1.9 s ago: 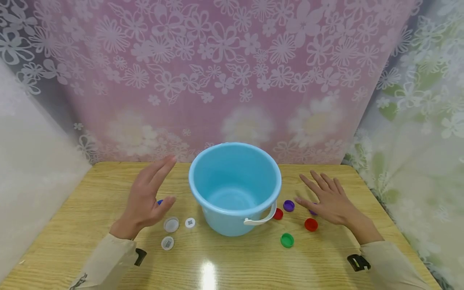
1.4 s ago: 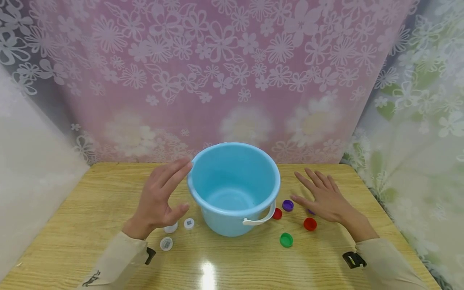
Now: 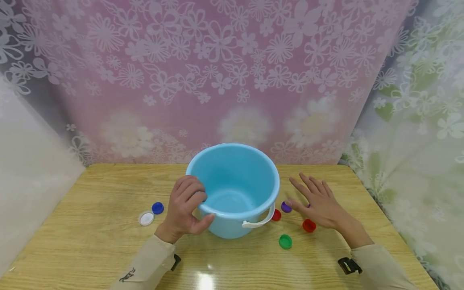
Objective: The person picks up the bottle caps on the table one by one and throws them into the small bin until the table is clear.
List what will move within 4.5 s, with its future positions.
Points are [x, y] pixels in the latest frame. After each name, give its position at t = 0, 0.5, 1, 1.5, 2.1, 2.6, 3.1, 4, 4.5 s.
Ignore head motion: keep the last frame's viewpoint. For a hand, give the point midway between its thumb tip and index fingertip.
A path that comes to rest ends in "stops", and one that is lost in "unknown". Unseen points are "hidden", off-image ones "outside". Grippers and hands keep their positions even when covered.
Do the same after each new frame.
right hand: [295, 190] [295, 193] [302, 193] [305, 191] [312, 201] [313, 207] stops

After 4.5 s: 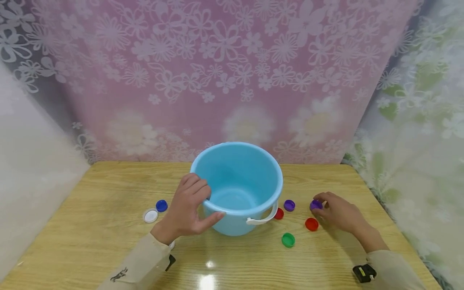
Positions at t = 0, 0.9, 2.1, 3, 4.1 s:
purple bottle cap: [316, 205] [319, 172] [266, 154] [241, 164] [241, 176]
right hand: [317, 207] [320, 174] [269, 157] [242, 166] [242, 178]

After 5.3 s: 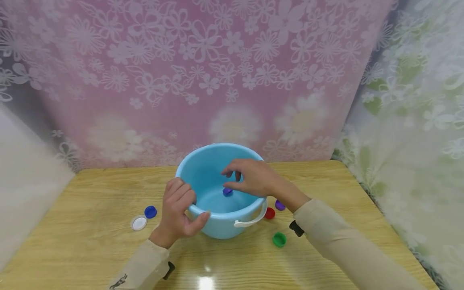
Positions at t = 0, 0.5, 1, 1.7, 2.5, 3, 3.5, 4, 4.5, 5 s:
left hand: [204, 210] [207, 213] stops
right hand: [228, 182] [231, 174] [250, 160] [288, 174] [300, 214] [302, 222] [303, 224] [301, 224] [302, 224] [302, 219]

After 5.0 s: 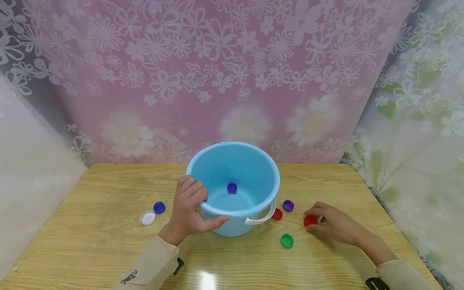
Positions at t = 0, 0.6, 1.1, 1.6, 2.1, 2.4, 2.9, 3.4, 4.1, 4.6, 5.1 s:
red bottle cap: [310, 221] [321, 196] [322, 179] [312, 168] [291, 158] [283, 157] [264, 160] [251, 166] [250, 171] [244, 199] hidden
right hand: [309, 220] [320, 197] [324, 182] [314, 169] [293, 161] [285, 159] [266, 163] [253, 170] [251, 174] [251, 175] [258, 169]

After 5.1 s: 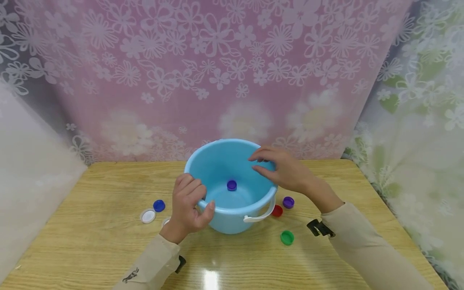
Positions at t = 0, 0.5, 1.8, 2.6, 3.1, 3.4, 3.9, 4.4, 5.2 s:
purple bottle cap: [289, 202] [289, 202] [289, 202] [287, 202] [287, 201] [287, 201] [287, 201] [294, 185] [300, 153]
right hand: [257, 166] [279, 158] [290, 201] [289, 203] [289, 203] [289, 203] [289, 201] [294, 184] [302, 154]

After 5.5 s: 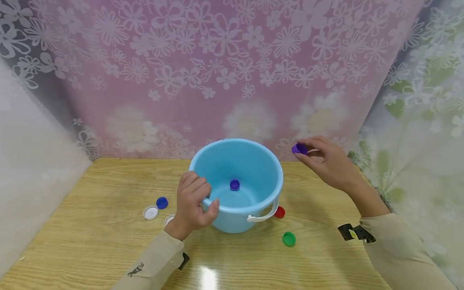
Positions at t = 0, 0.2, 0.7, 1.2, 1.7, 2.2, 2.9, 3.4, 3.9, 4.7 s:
purple bottle cap: [299, 150] [293, 149] [274, 154] [260, 159] [256, 163] [256, 164] [253, 185] hidden hidden hidden
right hand: [301, 151] [294, 150] [275, 156] [262, 162] [258, 165] [258, 168] [259, 167] [263, 166] [283, 161] [299, 189]

